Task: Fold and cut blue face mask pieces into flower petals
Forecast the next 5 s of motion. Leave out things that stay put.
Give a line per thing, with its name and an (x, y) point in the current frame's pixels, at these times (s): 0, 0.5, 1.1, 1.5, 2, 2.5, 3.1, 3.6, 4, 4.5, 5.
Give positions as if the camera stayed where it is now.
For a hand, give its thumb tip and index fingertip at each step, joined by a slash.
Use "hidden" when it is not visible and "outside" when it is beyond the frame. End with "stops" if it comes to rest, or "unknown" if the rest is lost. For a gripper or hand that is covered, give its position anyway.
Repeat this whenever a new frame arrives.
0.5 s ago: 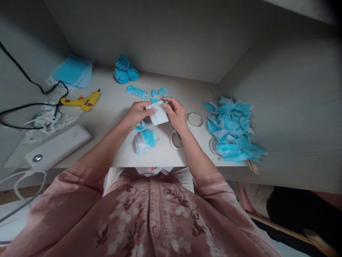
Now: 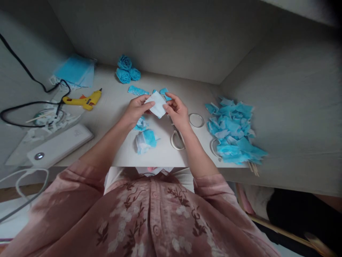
blue and white face mask piece: (157, 104) (153, 99) (155, 99) (157, 100) (158, 97) (157, 99) (161, 100) (158, 102) stops
left hand: (155, 102)/(154, 100) (153, 101)/(151, 101) (156, 102)/(153, 103) (152, 91)/(155, 102) (159, 107)/(155, 99) (153, 103)/(150, 99) (161, 103)/(157, 108) (157, 102)/(154, 107) (158, 104)/(154, 108) (159, 106)/(154, 111) (160, 106)/(156, 111)
right hand: (163, 104)/(163, 94) (171, 101)/(166, 90) (161, 106)/(160, 106) (163, 104)/(163, 104) (164, 103)/(165, 103) (163, 105)/(168, 89) (161, 105)/(162, 93) (170, 100)/(170, 90) (164, 115)/(159, 97) (159, 114)/(158, 116) (159, 115)/(157, 116)

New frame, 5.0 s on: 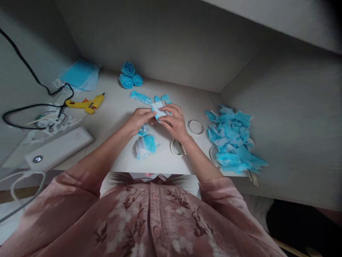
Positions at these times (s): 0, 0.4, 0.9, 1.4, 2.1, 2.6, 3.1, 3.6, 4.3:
blue and white face mask piece: (159, 110) (159, 110) (160, 111) (161, 111) (166, 114) (167, 119) (165, 123) (162, 122) (161, 122)
left hand: (161, 112)/(157, 117) (161, 115)/(160, 114) (160, 117)/(160, 106) (161, 119)/(160, 101) (164, 115)/(163, 117) (164, 121)/(160, 125) (166, 122)/(159, 127) (166, 119)/(160, 124) (162, 116)/(158, 123)
right hand: (159, 121)/(157, 122) (161, 118)/(161, 119) (162, 116)/(164, 117) (163, 116)/(165, 106) (163, 117)/(164, 108) (163, 116)/(162, 114) (163, 116)/(165, 116) (166, 118)/(161, 117) (166, 118)/(160, 118)

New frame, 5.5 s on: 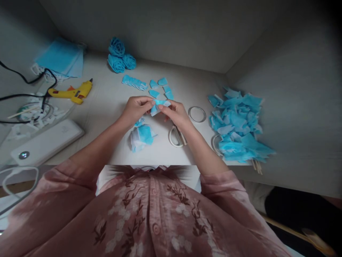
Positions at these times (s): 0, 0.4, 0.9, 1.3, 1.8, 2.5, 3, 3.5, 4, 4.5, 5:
blue and white face mask piece: (159, 107) (160, 105) (159, 106) (157, 107) (160, 103) (159, 104) (159, 110) (158, 103) (159, 104) (154, 99) (154, 97)
left hand: (156, 102)/(154, 107) (159, 102)/(155, 108) (157, 102)/(154, 108) (156, 101)/(153, 104) (157, 100)/(155, 104) (157, 98)/(154, 103) (162, 107)/(155, 110) (158, 102)/(153, 106) (160, 101)/(156, 107) (155, 99)/(150, 104) (156, 101)/(151, 104)
right hand: (156, 104)/(159, 109) (157, 103)/(162, 108) (157, 104)/(160, 108) (158, 104)/(159, 110) (158, 102)/(163, 108) (158, 104)/(166, 111) (158, 101)/(163, 108) (165, 97)/(161, 98) (158, 105)/(158, 92) (163, 104)/(160, 88) (158, 107)/(155, 107)

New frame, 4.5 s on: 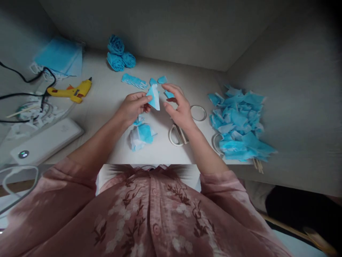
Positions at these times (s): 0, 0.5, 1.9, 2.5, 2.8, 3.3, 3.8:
blue and white face mask piece: (153, 97) (154, 96) (157, 99) (159, 103) (159, 106) stops
left hand: (154, 98)/(150, 102) (155, 99)/(151, 103) (159, 102)/(154, 107) (162, 109)/(155, 111) (161, 110)/(156, 111) (159, 107)/(155, 108) (160, 102)/(155, 108)
right hand: (163, 102)/(160, 86) (157, 106)/(155, 106) (158, 103)/(156, 99) (156, 104)/(158, 103) (157, 102)/(159, 104) (161, 104)/(155, 104) (162, 104)/(155, 104)

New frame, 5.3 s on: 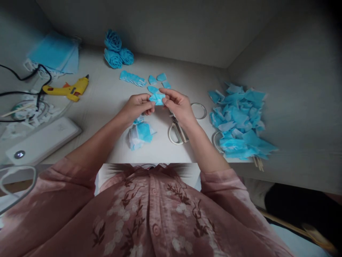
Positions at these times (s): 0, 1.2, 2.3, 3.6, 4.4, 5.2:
blue and white face mask piece: (157, 99) (153, 99) (151, 95) (159, 107) (158, 106) (162, 103)
left hand: (157, 104)/(152, 107) (155, 102)/(152, 104) (151, 98)/(149, 101) (160, 108)/(154, 110) (160, 107)/(156, 110) (163, 109)/(156, 111)
right hand: (162, 97)/(156, 90) (181, 98)/(178, 94) (175, 115)/(172, 115) (167, 105)/(161, 104) (169, 107)/(163, 101) (164, 107)/(162, 93)

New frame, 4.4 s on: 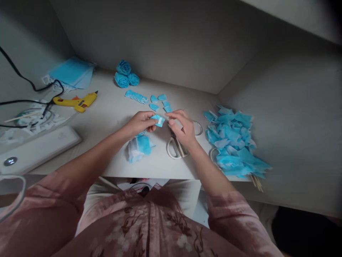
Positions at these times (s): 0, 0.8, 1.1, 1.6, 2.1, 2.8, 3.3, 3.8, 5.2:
right hand: (169, 122)/(163, 117) (164, 121)/(162, 110) (164, 121)/(164, 108) (178, 111)/(174, 108) (173, 128)/(170, 127) (174, 125)/(173, 125) (170, 115)/(166, 116) (171, 117)/(166, 117) (169, 116)/(166, 106)

